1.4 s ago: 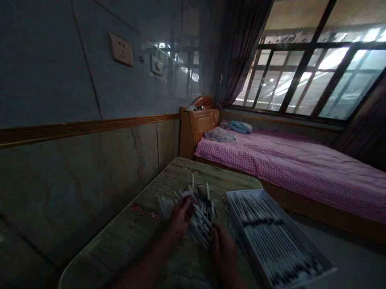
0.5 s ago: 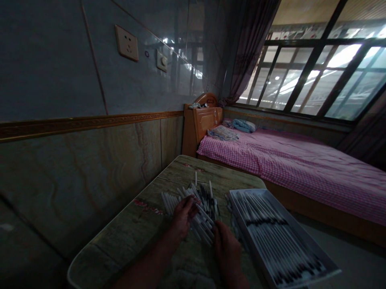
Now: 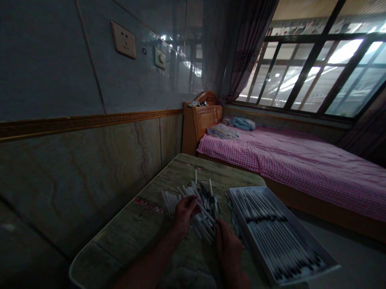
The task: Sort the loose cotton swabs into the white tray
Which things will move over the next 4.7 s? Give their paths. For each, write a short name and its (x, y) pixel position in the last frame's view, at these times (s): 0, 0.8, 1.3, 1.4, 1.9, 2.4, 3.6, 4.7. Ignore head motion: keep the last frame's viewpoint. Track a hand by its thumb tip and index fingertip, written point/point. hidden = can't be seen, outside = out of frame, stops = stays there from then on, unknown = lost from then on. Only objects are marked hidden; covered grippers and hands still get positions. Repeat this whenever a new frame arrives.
white pen-like stick: (206, 214) (253, 231) hidden hidden hidden hidden hidden hidden
white pen-like stick: hidden hidden hidden hidden hidden (193, 208) (192, 210) (201, 216)
left hand: (198, 200)/(196, 198) (192, 195)/(191, 192) (194, 197)/(193, 195) (192, 197)/(192, 195) (189, 202)/(191, 202) (198, 208)/(199, 211) (189, 200)/(188, 204) (202, 214)/(203, 215)
right hand: (217, 228)/(214, 223) (259, 235)/(256, 242) (271, 251)/(269, 258) (261, 243)/(256, 244) (206, 209)/(206, 209) (205, 217)/(202, 220) (211, 228)/(205, 230) (217, 205)/(210, 194)

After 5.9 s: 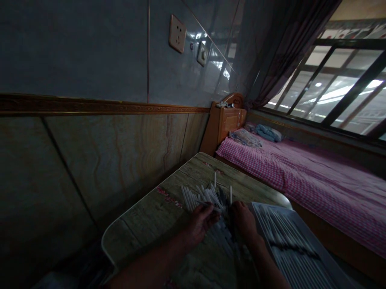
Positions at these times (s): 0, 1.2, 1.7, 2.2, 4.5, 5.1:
white pen-like stick: (215, 210) (219, 216) (219, 217) (219, 218) (257, 227) (246, 224)
left hand: (213, 206)/(211, 206) (218, 213)/(213, 211) (220, 215)/(215, 214) (222, 217)/(216, 216) (237, 209)/(243, 214) (235, 201)/(234, 196)
right hand: (235, 207)/(233, 210) (227, 220)/(225, 221) (231, 224)/(224, 227) (229, 226)/(224, 229) (264, 241)/(258, 237) (255, 242)/(248, 236)

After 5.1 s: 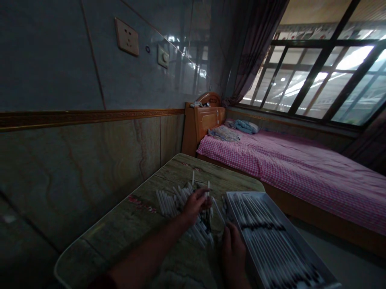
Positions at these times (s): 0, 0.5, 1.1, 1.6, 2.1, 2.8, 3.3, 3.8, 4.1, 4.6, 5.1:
white pen-like stick: (220, 214) (200, 218) (200, 220) (224, 205) (273, 211) hidden hidden hidden hidden hidden hidden
thin white stick with dark tip: (209, 186) (209, 186) (209, 186) (209, 186) (209, 186) (208, 186) (208, 187) (206, 198) (205, 205) (201, 222) (200, 221)
left hand: (208, 195)/(208, 190) (190, 201)/(188, 200) (193, 205)/(192, 203) (186, 202)/(187, 196) (189, 205)/(189, 200) (188, 205)/(188, 200) (191, 206)/(193, 203) (187, 201)/(190, 205) (188, 201)/(188, 204) (184, 199)/(185, 203) (187, 201)/(187, 206)
right hand: (227, 229)/(223, 225) (212, 236)/(208, 229) (211, 234)/(206, 234) (234, 220)/(231, 226) (278, 214)/(275, 215) (210, 193)/(212, 195) (212, 197)/(212, 202) (216, 214)/(216, 215) (217, 215)/(217, 214) (209, 230)/(203, 228) (209, 232)/(202, 230)

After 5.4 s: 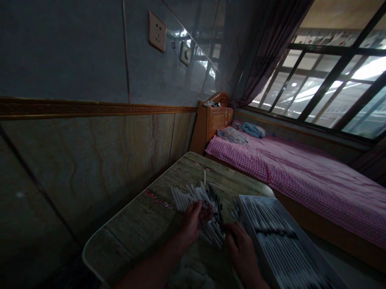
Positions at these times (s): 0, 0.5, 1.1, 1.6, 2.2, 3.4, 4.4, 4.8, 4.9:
white pen-like stick: (205, 208) (208, 210) (205, 203) (207, 205) (208, 207) (213, 214) (208, 215) stops
left hand: (203, 201)/(203, 205) (208, 203)/(207, 207) (205, 201)/(204, 202) (207, 203)/(206, 204) (208, 204)/(207, 206) (214, 213)/(212, 211) (220, 218)/(216, 219) stops
right hand: (228, 233)/(220, 230) (230, 230)/(223, 229) (238, 214)/(234, 212) (225, 206)/(221, 205) (223, 213)/(225, 215) (222, 220)/(222, 219) (226, 229)/(222, 229) unknown

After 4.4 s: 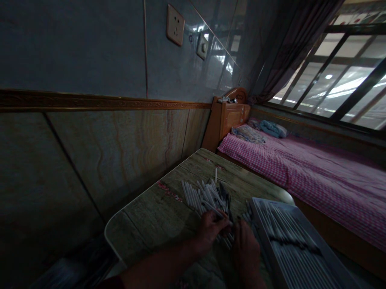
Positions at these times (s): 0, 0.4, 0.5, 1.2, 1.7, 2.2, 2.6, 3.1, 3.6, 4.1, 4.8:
white pen-like stick: (218, 213) (219, 213) (220, 214) (220, 216) (224, 220) (258, 210) (282, 216) (265, 211) (227, 208) (225, 211) (223, 215)
left hand: (231, 218)/(226, 218) (228, 215)/(224, 216) (230, 217)/(226, 218) (230, 217)/(227, 219) (232, 221)/(228, 223) (235, 222)/(237, 215) (245, 216)/(249, 220) (240, 209)/(241, 208) (215, 197)/(214, 196) (219, 200)/(216, 200) (220, 202)/(216, 203)

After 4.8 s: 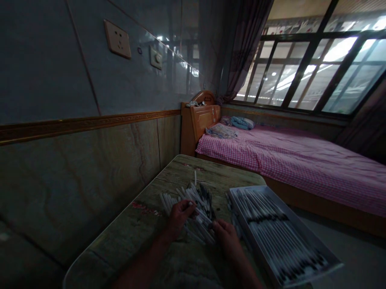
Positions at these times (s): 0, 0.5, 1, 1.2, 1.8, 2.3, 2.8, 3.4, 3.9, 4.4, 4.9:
white pen-like stick: (203, 215) (250, 196) (260, 204) hidden hidden hidden hidden hidden hidden hidden hidden
white pen-like stick: hidden hidden hidden hidden (186, 199) (185, 200) (185, 200) (189, 204) (190, 206) (196, 210) (191, 203)
left hand: (197, 204)/(196, 206) (188, 199)/(189, 197) (186, 199)/(188, 198) (189, 201)/(190, 199) (190, 203)/(192, 200) (190, 200)/(192, 204) (193, 201)/(192, 203) (188, 198)/(188, 203) (188, 198)/(188, 203) (197, 203)/(198, 207) (191, 200)/(190, 201)
right hand: (213, 220)/(213, 231) (256, 204)/(254, 209) (264, 205)/(263, 204) (238, 205)/(236, 204) (207, 205)/(207, 208) (213, 203)/(212, 206) unknown

